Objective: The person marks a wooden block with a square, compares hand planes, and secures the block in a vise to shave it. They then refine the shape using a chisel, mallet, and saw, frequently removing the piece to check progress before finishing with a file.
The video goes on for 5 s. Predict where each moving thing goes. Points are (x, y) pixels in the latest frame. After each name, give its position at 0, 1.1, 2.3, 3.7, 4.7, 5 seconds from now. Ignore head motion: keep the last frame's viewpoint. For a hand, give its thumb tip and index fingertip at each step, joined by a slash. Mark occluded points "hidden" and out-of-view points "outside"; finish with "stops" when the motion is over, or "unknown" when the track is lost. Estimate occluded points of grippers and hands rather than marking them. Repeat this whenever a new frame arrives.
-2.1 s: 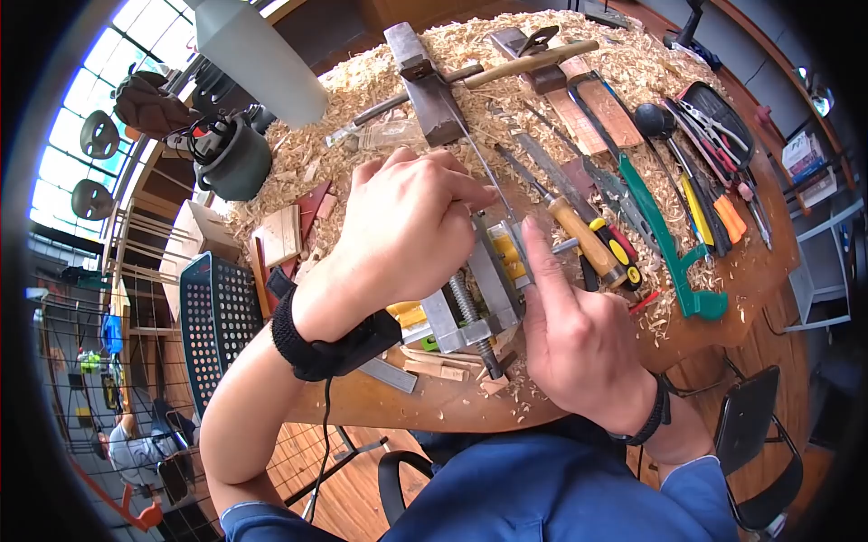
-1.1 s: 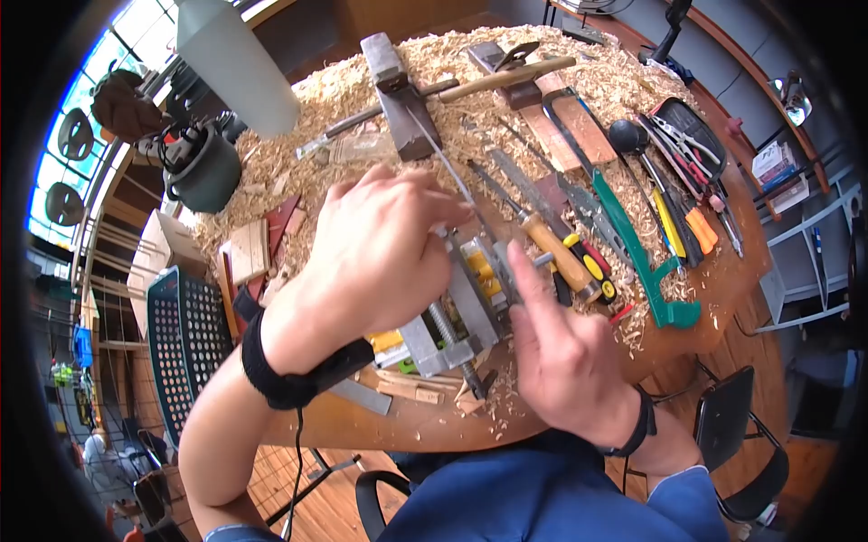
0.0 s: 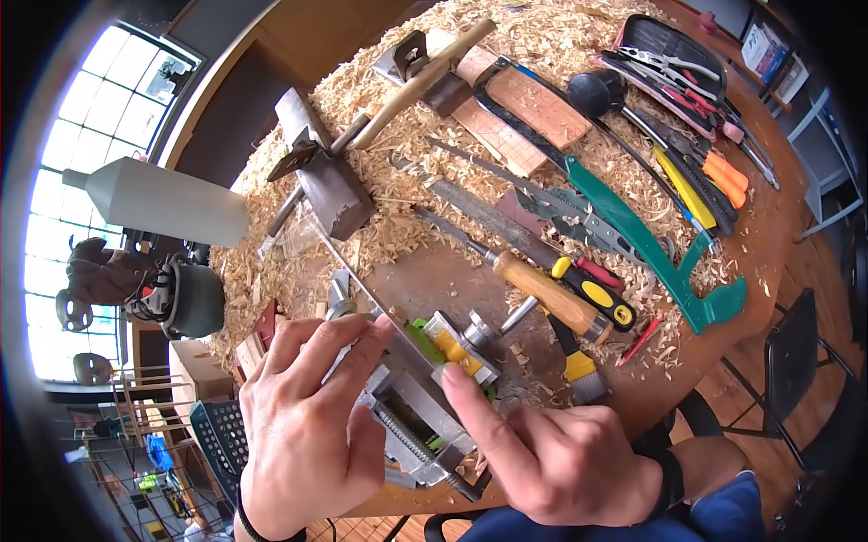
thin hand saw with grey handle: (389, 316) (389, 326) (396, 328) (398, 328) (414, 344) (407, 343)
left hand: (358, 420)/(380, 330) (368, 397)/(375, 339) stops
right hand: (514, 435)/(456, 368) (502, 436)/(456, 380) (513, 436)/(472, 380) (504, 435)/(454, 382) (532, 470)/(488, 419) (536, 460)/(493, 408)

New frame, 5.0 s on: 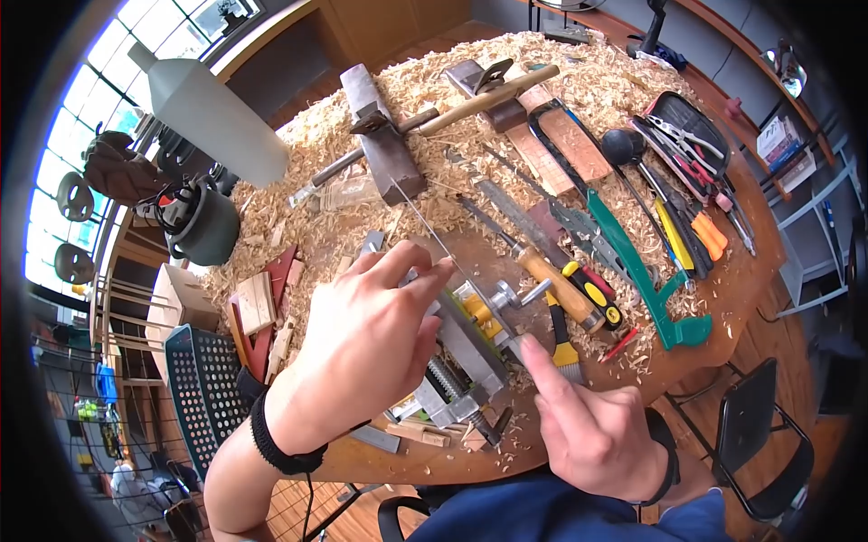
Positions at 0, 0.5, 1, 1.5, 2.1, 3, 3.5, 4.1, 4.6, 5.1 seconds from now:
thin hand saw with grey handle: (468, 280) (466, 276) (456, 262) (466, 271) (485, 248) (471, 286) (464, 279) (473, 292) stops
left hand: (420, 326)/(448, 275) (417, 325)/(443, 272) (421, 329)/(452, 277) (423, 336)/(454, 288) (427, 336)/(460, 289) (424, 337)/(452, 286) (422, 333)/(450, 282) (422, 332)/(450, 283) (421, 332)/(449, 281) (417, 332)/(442, 274)
right hand: (548, 401)/(533, 337) (549, 389)/(530, 326) (523, 365)/(504, 296) (525, 375)/(514, 304) (531, 363)/(533, 291) (532, 392)/(530, 329) (522, 370)/(516, 304) (540, 420)/(535, 350) (553, 407)/(538, 337) (555, 395)/(537, 345)

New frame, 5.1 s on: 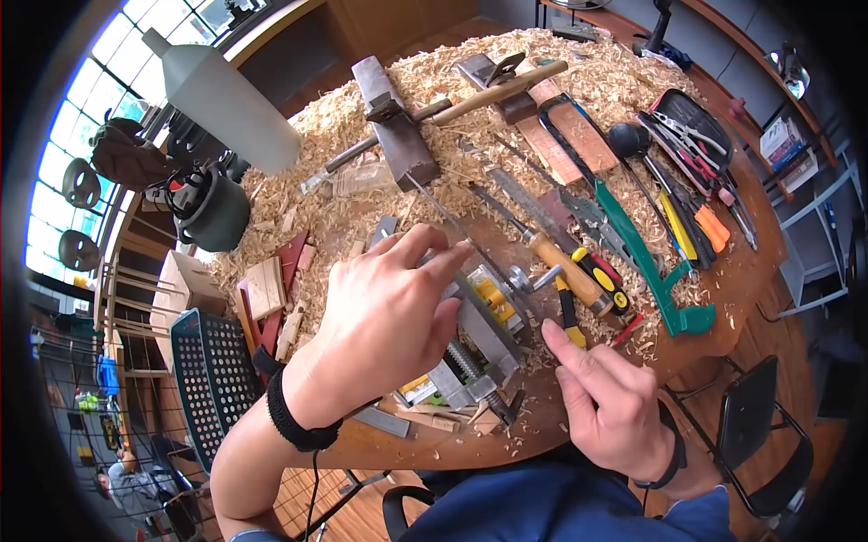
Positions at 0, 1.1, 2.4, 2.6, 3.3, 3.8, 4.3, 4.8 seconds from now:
thin hand saw with grey handle: (491, 270) (465, 236) (484, 246) (474, 237) (496, 266) (470, 236) (494, 268) (481, 253)
left hand: (435, 308)/(461, 251) (440, 308)/(468, 258) (453, 308)/(486, 260) (454, 309)/(487, 261) (443, 307)/(463, 258) (449, 308)/(473, 260) stops
right hand: (569, 372)/(553, 319) (522, 338)/(498, 265) (522, 355)/(526, 273) (516, 344)/(512, 264) (555, 380)/(550, 322) (527, 344)/(518, 272) (554, 383)/(553, 318) (539, 366)/(533, 298)

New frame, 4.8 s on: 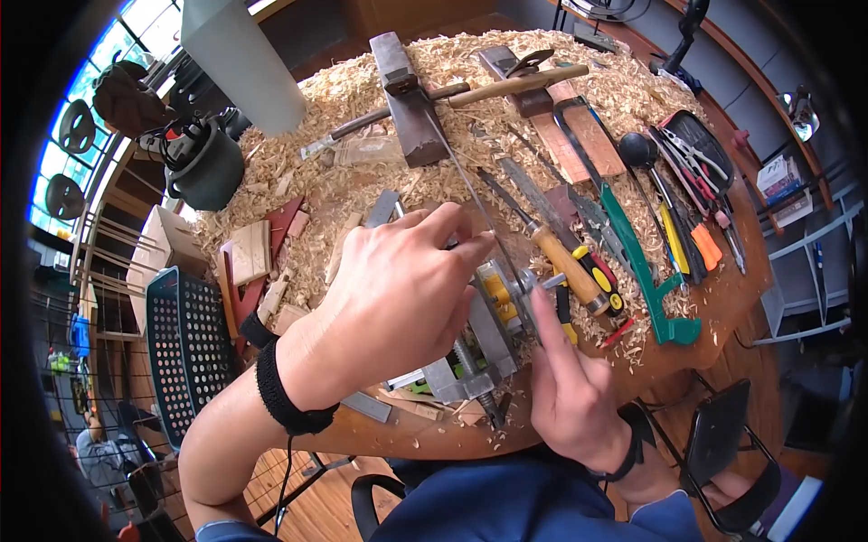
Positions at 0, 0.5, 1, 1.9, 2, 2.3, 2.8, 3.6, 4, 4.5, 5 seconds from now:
thin hand saw with grey handle: (495, 234) (514, 276) (514, 274) (504, 259) (512, 272) (497, 241) (500, 255) (495, 245) (498, 248) (501, 265) (498, 262)
right hand: (540, 356)/(545, 285) (565, 404)/(573, 346) (565, 403)/(574, 344) (554, 388)/(563, 324) (564, 401)/(571, 342) (544, 375)/(555, 304) (544, 387)/(558, 316) (542, 378)/(547, 312) (549, 372)/(551, 308) (558, 394)/(564, 335) (551, 394)/(554, 334)

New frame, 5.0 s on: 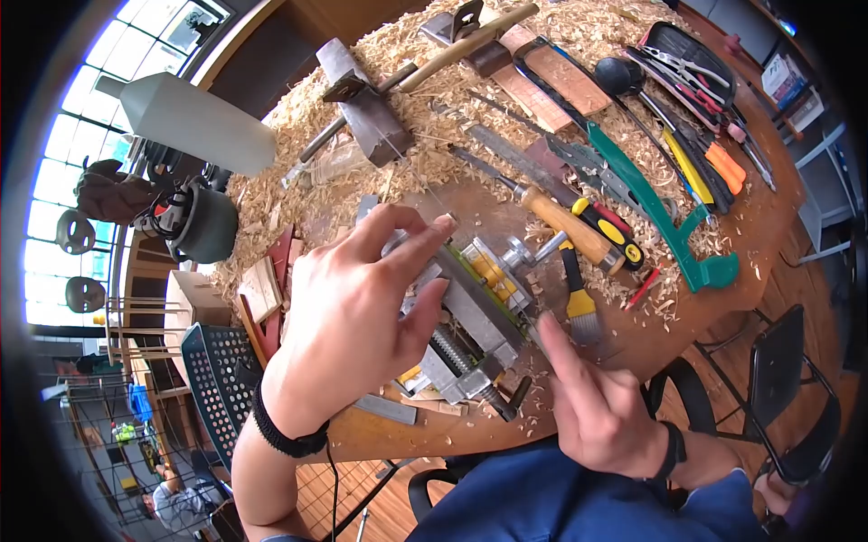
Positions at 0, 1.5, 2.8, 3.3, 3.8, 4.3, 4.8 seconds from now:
thin hand saw with grey handle: (471, 247) (471, 245) (494, 260) (485, 254) (460, 227) (507, 270) (487, 252)
right hand: (563, 380)/(548, 316) (559, 367)/(543, 303) (577, 389)/(572, 326) (564, 379)/(558, 318) (543, 355)/(533, 283) (579, 405)/(575, 345) (566, 380)/(556, 315)

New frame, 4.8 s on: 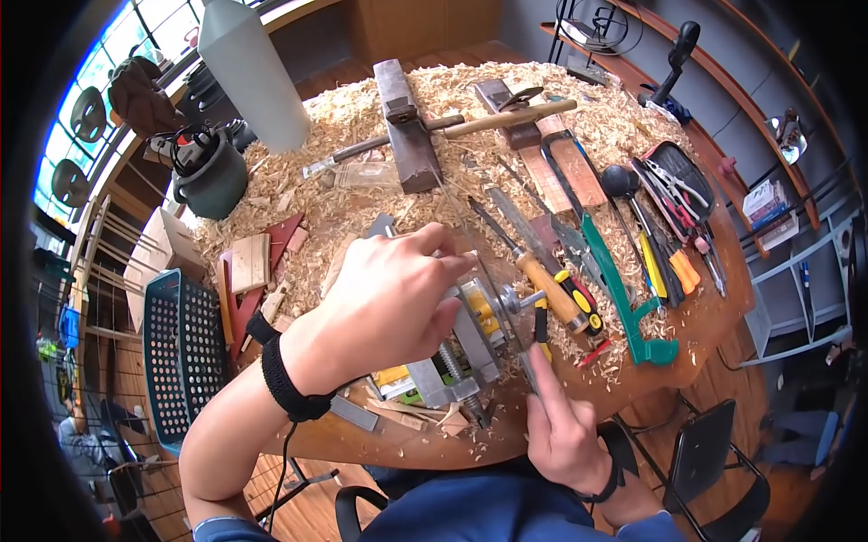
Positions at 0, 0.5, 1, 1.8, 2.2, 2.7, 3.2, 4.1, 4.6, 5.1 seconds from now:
thin hand saw with grey handle: (496, 290) (484, 266) (481, 259) (493, 282) (485, 260) (502, 283) (498, 282) (496, 274) (484, 245) (500, 277)
left hand: (441, 307)/(467, 263) (440, 307)/(468, 263) (442, 310)/(469, 266) (444, 311)/(471, 271) (450, 316)/(478, 276) (455, 317)/(482, 280) (446, 409)/(479, 267) (459, 410)/(481, 267) stops
right hand: (534, 405)/(542, 347) (518, 369)/(527, 305) (513, 357)/(517, 294) (524, 381)/(537, 323) (513, 364)/(524, 298) (531, 386)/(543, 324) (524, 384)/(539, 324) (521, 378)/(536, 313) (513, 352)/(523, 285) (536, 387)/(549, 326)

